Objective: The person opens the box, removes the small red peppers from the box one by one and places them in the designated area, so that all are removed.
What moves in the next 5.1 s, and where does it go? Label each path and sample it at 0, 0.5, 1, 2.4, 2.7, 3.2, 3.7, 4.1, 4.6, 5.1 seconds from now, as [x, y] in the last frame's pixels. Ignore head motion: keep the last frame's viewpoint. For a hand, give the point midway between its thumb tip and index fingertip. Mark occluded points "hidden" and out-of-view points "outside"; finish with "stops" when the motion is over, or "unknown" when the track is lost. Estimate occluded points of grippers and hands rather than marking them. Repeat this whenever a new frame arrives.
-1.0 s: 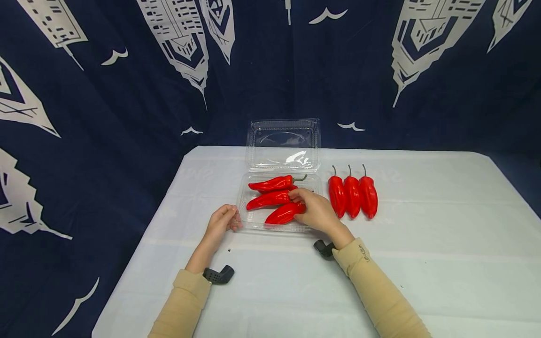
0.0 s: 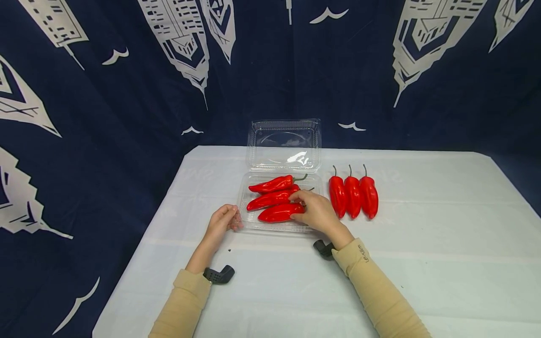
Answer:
red chili pepper: [281, 213] [279, 215] [279, 215] [282, 214] [283, 211] [287, 201] [302, 188] [314, 180] [331, 168] [350, 162]
right hand: [296, 208] [296, 211] [296, 214] [296, 215] [297, 214] [302, 204] [319, 193] [332, 184] [350, 174] [370, 168]

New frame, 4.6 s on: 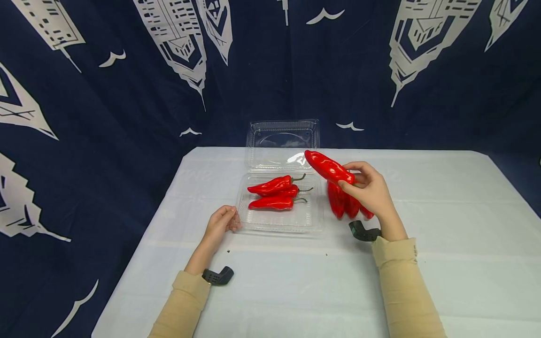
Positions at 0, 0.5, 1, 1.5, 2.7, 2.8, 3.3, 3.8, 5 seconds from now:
red chili pepper: [329, 168] [348, 162] [361, 158] [373, 156] [400, 175] [401, 176] [402, 182] [398, 186] [389, 196]
right hand: [348, 174] [367, 168] [383, 165] [396, 161] [417, 156] [417, 156] [412, 161] [408, 163] [398, 175]

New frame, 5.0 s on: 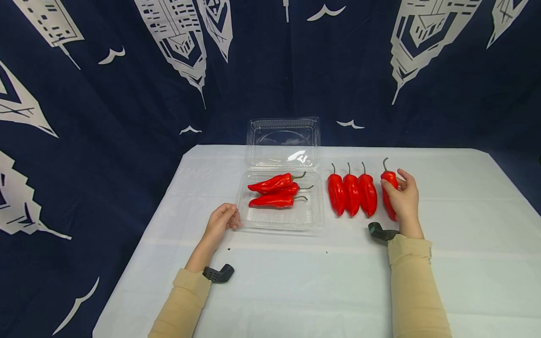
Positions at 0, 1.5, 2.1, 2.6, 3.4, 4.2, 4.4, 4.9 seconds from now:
right hand: [399, 173] [393, 180] [396, 177] [401, 170] [396, 161] [365, 161] [354, 162] [330, 171]

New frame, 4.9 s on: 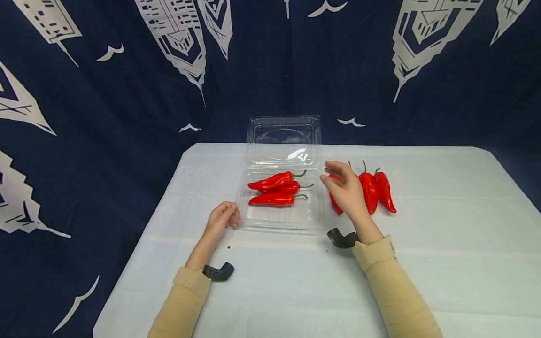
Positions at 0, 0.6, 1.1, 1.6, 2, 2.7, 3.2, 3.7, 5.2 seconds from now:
right hand: [330, 170] [303, 188] [297, 192] [293, 196] [293, 196] [292, 201] [291, 206] [290, 207] [295, 197]

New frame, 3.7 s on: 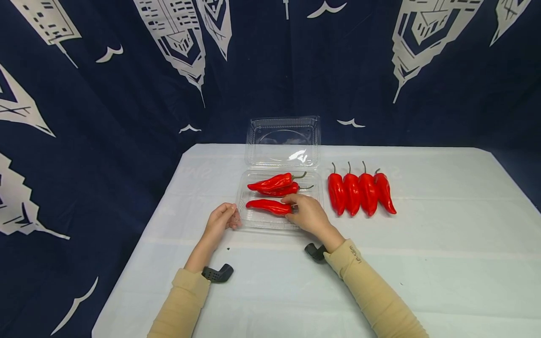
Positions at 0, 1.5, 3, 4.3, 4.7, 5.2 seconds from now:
red chili pepper: [270, 207] [273, 196] [314, 169] [349, 158] [361, 155] [374, 154]
right hand: [290, 208] [294, 198] [338, 173] [376, 159] [389, 157] [402, 155]

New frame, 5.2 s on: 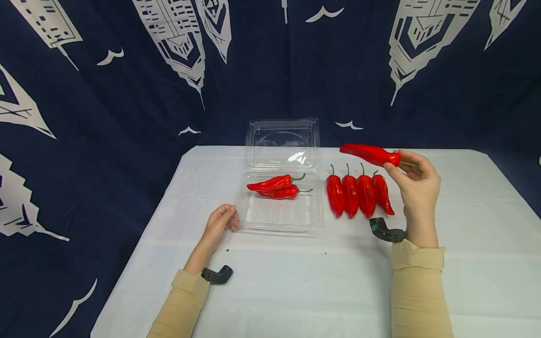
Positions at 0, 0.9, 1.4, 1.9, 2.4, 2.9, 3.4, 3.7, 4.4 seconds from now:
red chili pepper: [372, 155] [389, 158] [401, 167] [409, 173] [411, 177] [408, 183] [406, 187] [405, 188] [402, 191]
right hand: [400, 156] [418, 156] [427, 156] [434, 155] [431, 157] [427, 164] [421, 172] [419, 174] [415, 178]

